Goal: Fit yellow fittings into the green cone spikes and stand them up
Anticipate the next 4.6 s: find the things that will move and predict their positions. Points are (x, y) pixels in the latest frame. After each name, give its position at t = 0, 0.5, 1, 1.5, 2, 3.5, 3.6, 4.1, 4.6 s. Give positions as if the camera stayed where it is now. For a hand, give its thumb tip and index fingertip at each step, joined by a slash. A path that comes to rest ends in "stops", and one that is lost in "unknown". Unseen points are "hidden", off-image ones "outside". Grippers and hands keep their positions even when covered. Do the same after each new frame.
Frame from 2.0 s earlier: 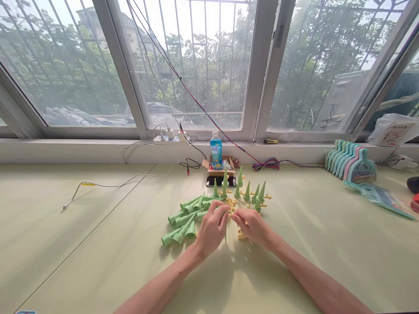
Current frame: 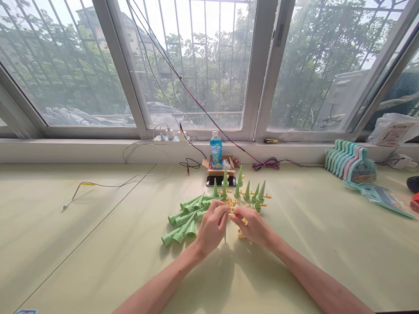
left hand: (226, 212)/(231, 213) (230, 216)/(233, 212) (232, 219)/(234, 210) (231, 217)/(234, 210) (232, 219)/(234, 212) (232, 216)/(232, 206) (233, 215)/(230, 202) (235, 215)/(229, 204) (234, 217)/(232, 206)
right hand: (233, 216)/(235, 223) (235, 212)/(240, 225) (237, 211)/(242, 224) (235, 213)/(234, 216) (236, 211)/(240, 223) (236, 212)/(234, 218) (236, 211)/(235, 217) (237, 211)/(240, 221) (238, 211)/(244, 223)

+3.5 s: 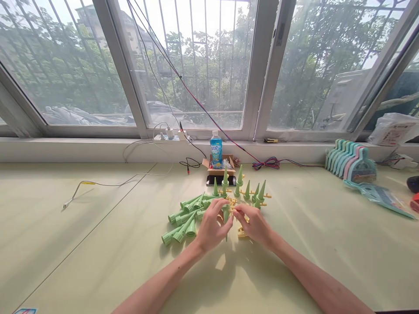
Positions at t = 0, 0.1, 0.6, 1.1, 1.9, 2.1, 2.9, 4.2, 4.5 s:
green cone spike: (226, 216) (226, 215) (226, 216) (227, 216) (228, 209) (227, 211) (224, 216) (212, 170) (215, 176)
small yellow fitting: (232, 210) (233, 210) (233, 210) (233, 211) (237, 207) (236, 208) (233, 212) (217, 170) (219, 175)
left hand: (232, 216)/(232, 205) (233, 214)/(230, 201) (235, 214)/(229, 203) (234, 217)/(232, 205) (231, 215)/(233, 208) (233, 215)/(234, 210) (232, 215)/(234, 220) (215, 168)/(212, 171) (218, 175)/(215, 177)
right hand: (236, 211)/(234, 217) (236, 211)/(235, 216) (237, 210)/(240, 220) (238, 211)/(244, 222) (239, 206)/(246, 219) (239, 206)/(246, 220) (238, 209)/(249, 220) (239, 208)/(241, 224) (238, 209)/(241, 225)

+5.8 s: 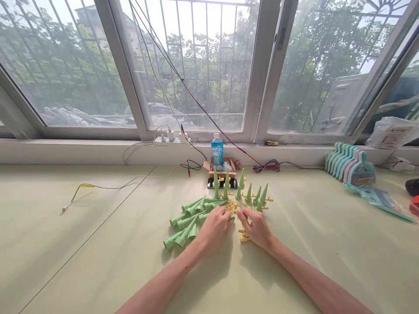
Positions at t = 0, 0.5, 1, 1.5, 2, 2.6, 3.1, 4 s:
green cone spike: (230, 216) (231, 216) (234, 211) (237, 203) (230, 206) (225, 205) stops
left hand: (229, 219)/(230, 224) (231, 216)/(234, 215) (233, 219)/(237, 207) (229, 219)/(233, 206) (233, 213)/(235, 212) (227, 210)/(227, 211) stops
right hand: (239, 212)/(241, 223) (237, 213)/(233, 212) (238, 213)/(235, 205) (235, 216)/(238, 203) (232, 220)/(232, 209) (236, 216)/(233, 213) (236, 217)/(233, 218) (241, 213)/(235, 218)

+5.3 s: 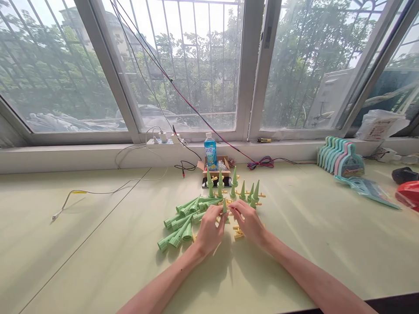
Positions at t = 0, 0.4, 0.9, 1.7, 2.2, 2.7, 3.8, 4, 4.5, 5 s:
left hand: (226, 214)/(228, 215) (227, 215)/(231, 214) (223, 212)/(226, 209) (223, 212)/(227, 209) (224, 211)/(228, 207) (217, 207)/(220, 202) (225, 213)/(225, 212) (225, 213)/(225, 213) (227, 214)/(222, 204) (214, 205)/(222, 209)

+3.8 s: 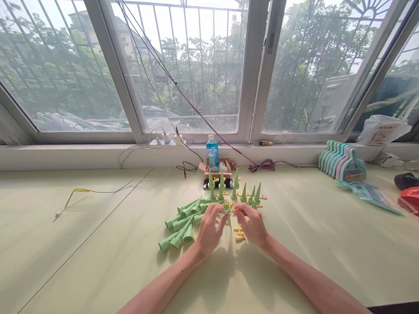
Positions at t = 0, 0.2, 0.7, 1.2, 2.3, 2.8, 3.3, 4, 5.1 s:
left hand: (227, 214)/(226, 214) (227, 215)/(226, 215) (228, 215)/(224, 205) (215, 206)/(224, 210) (227, 219)/(226, 203) (217, 208)/(224, 212) (225, 211)/(227, 209) (229, 216)/(227, 207) (217, 211)/(218, 201)

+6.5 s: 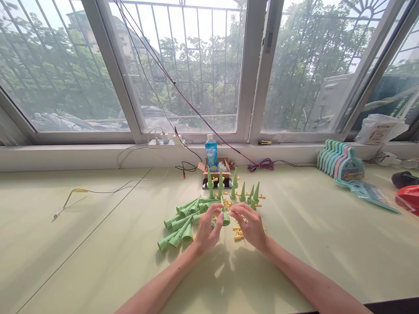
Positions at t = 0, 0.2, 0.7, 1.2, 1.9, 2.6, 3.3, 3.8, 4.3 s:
green cone spike: (225, 216) (226, 216) (225, 212) (227, 209) (228, 217) (229, 220) (229, 217) (224, 207) (224, 210)
left hand: (222, 213)/(225, 209) (224, 216)/(225, 209) (227, 221)/(231, 210) (226, 218)/(225, 212) (223, 212)/(223, 210) (227, 215)/(224, 206) (227, 217)/(228, 209) (223, 213)/(225, 206) (224, 214)/(226, 213)

